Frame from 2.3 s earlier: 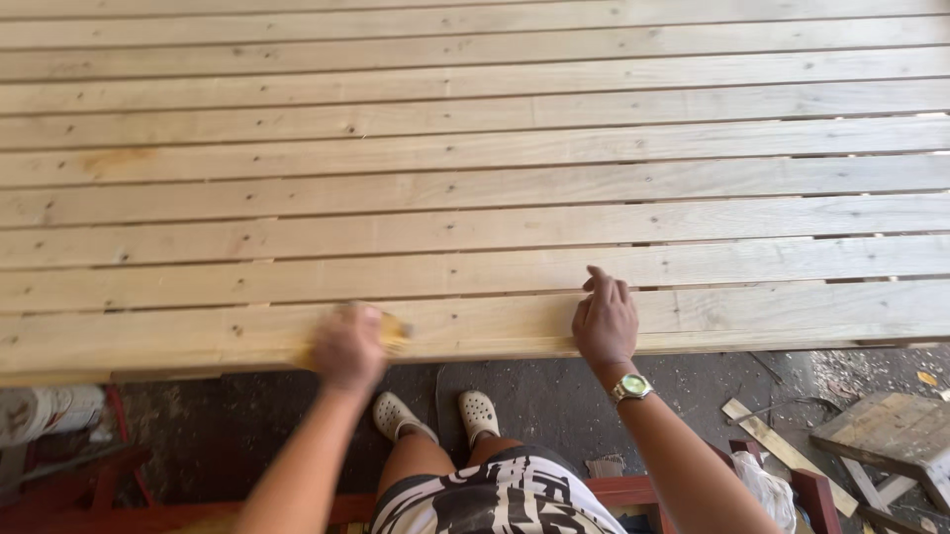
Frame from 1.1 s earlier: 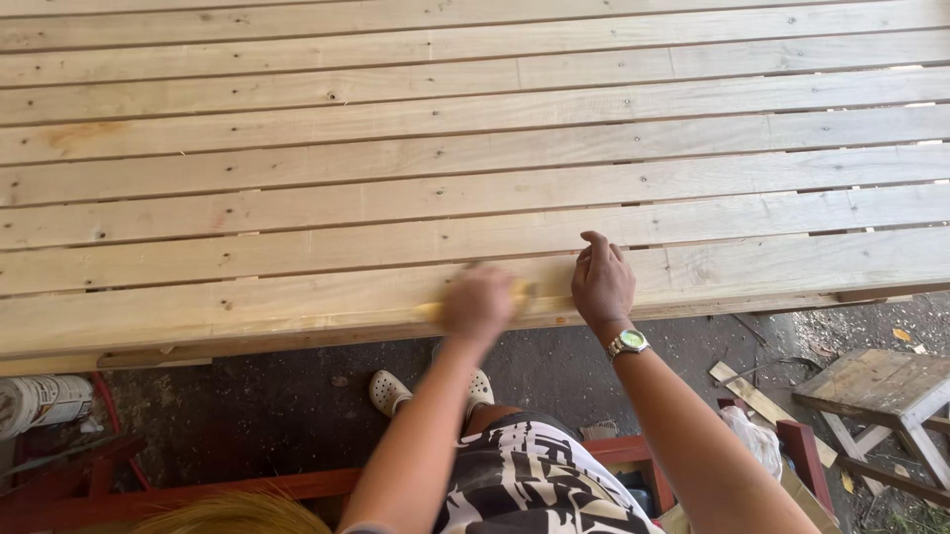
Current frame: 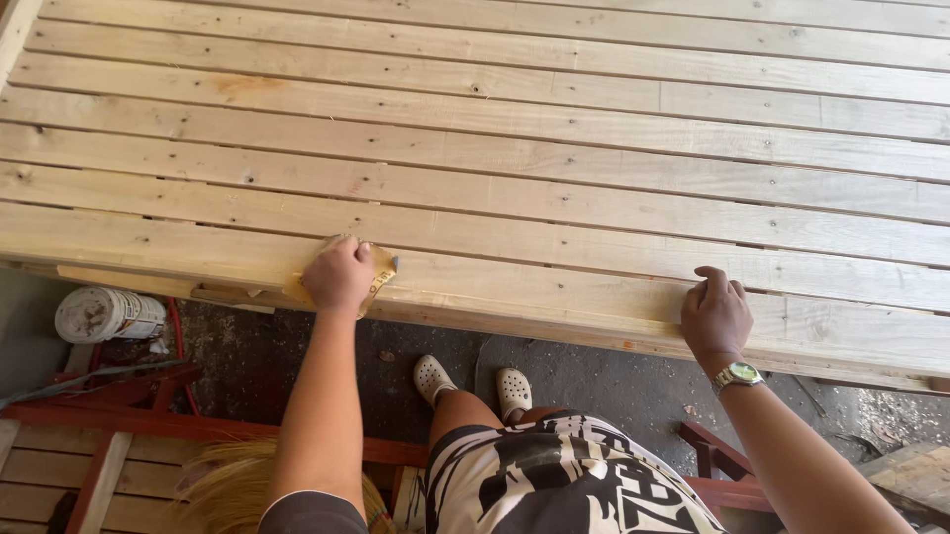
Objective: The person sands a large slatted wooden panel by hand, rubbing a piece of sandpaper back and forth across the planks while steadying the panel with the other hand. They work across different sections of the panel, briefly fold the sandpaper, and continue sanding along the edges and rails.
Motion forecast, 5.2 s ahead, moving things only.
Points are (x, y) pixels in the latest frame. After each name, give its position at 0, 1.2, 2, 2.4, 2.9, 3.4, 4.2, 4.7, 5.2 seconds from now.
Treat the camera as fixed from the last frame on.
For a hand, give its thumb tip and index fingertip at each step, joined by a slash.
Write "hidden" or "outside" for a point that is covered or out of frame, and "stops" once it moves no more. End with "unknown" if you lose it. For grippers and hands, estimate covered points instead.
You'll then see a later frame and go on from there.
yellow sandpaper piece: (361, 274) (565, 296) (510, 287) (329, 266) (395, 270) (243, 256) (205, 251) (363, 268) (222, 251)
left hand: (362, 242)/(355, 265) (599, 281)/(585, 295) (538, 271)/(526, 283) (331, 242)/(325, 255) (411, 251)/(410, 268) (246, 229)/(248, 253) (206, 223)/(202, 248) (368, 256)/(372, 263) (206, 232)/(215, 235)
right hand: (702, 281)/(699, 272) (696, 280)/(691, 272) (695, 276)/(693, 272) (528, 282)/(527, 269) (433, 248)/(429, 235) (455, 275)/(458, 265) (456, 280)/(458, 273) (463, 272)/(465, 264) (464, 276)/(469, 269)

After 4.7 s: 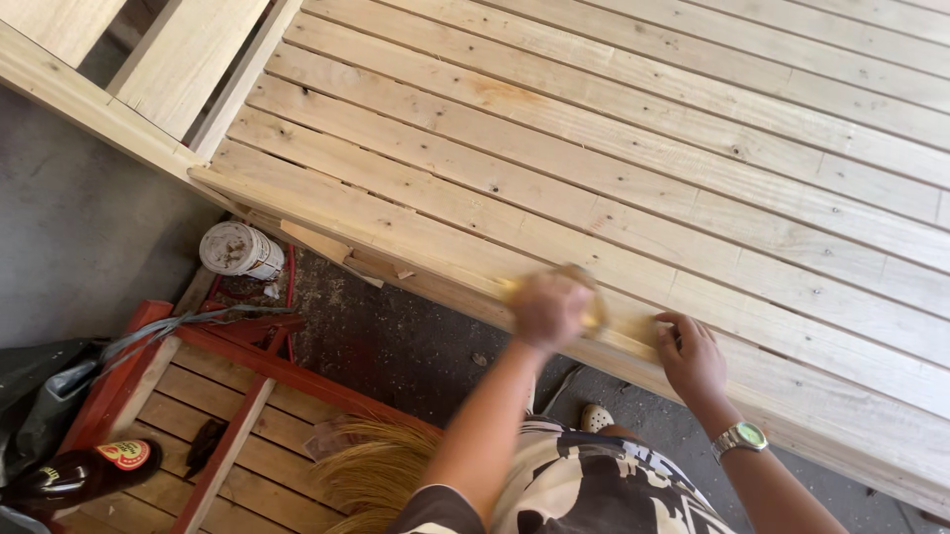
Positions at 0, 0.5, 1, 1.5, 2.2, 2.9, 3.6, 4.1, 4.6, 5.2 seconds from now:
yellow sandpaper piece: (572, 300) (447, 249) (517, 282) (335, 216) (314, 203) (278, 192) (280, 195) (323, 209) (419, 247) (342, 218)
left hand: (584, 291)/(580, 296) (440, 228)/(444, 233) (506, 271)/(508, 251) (318, 204)/(329, 187) (308, 189)/(323, 181) (267, 165)/(278, 146) (257, 168)/(255, 122) (305, 176)/(316, 151) (401, 223)/(407, 184) (329, 185)/(329, 162)
right hand: (663, 328)/(662, 319) (663, 332)/(663, 324) (584, 300)/(582, 283) (436, 272)/(433, 246) (415, 260)/(415, 240) (435, 266)/(441, 243) (444, 273)/(452, 250) (444, 271)/(451, 247) (444, 271)/(453, 248) (440, 269)/(444, 249)

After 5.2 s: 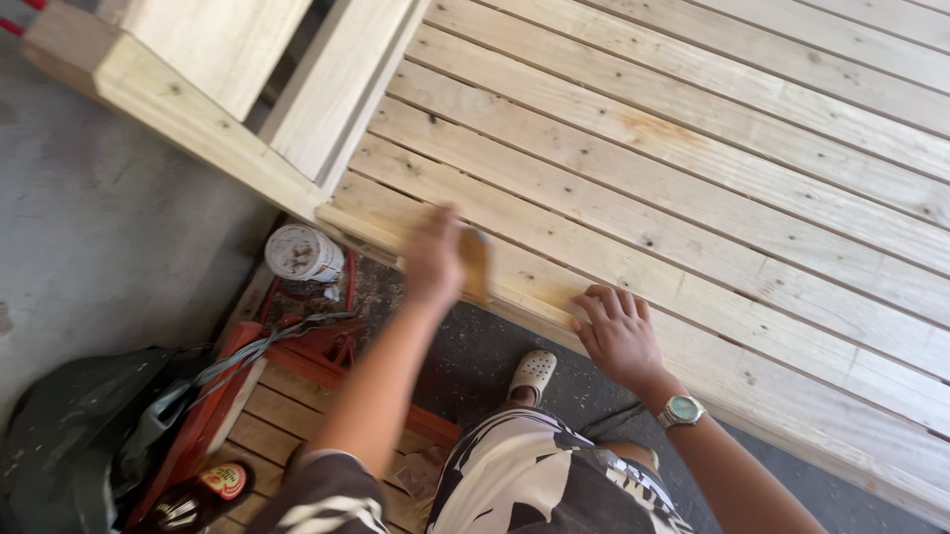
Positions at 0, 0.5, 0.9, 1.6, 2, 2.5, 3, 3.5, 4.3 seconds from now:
yellow sandpaper piece: (468, 261) (388, 229) (427, 236) (377, 226) (471, 273) (536, 297) (398, 238) (587, 323) (482, 274)
left hand: (455, 225)/(457, 200) (366, 197)/(381, 176) (415, 216)/(413, 189) (352, 189)/(354, 152) (459, 232)/(466, 215) (526, 264)/(530, 240) (384, 203)/(402, 188) (572, 286)/(583, 262) (473, 238)/(484, 218)
right hand: (576, 324)/(577, 300) (576, 325)/(577, 301) (576, 323)/(578, 300) (588, 321)/(586, 301) (587, 319)/(587, 299) (591, 319)/(589, 297) (593, 321)/(595, 301) (609, 316)/(610, 286) (617, 318)/(620, 284)

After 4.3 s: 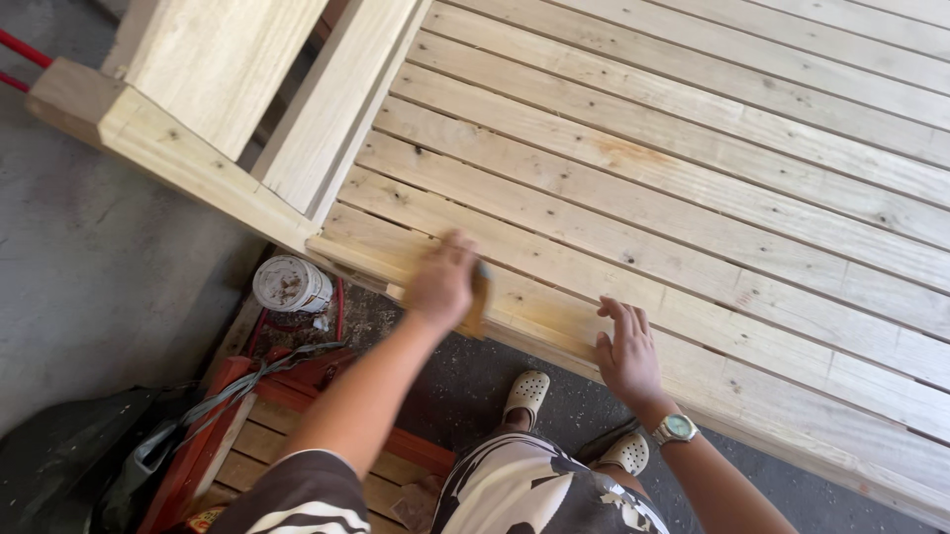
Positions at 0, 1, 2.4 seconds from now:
yellow sandpaper piece: (472, 297) (546, 307) (529, 317)
left hand: (461, 262)/(471, 243) (563, 286)/(571, 269) (519, 298)/(529, 280)

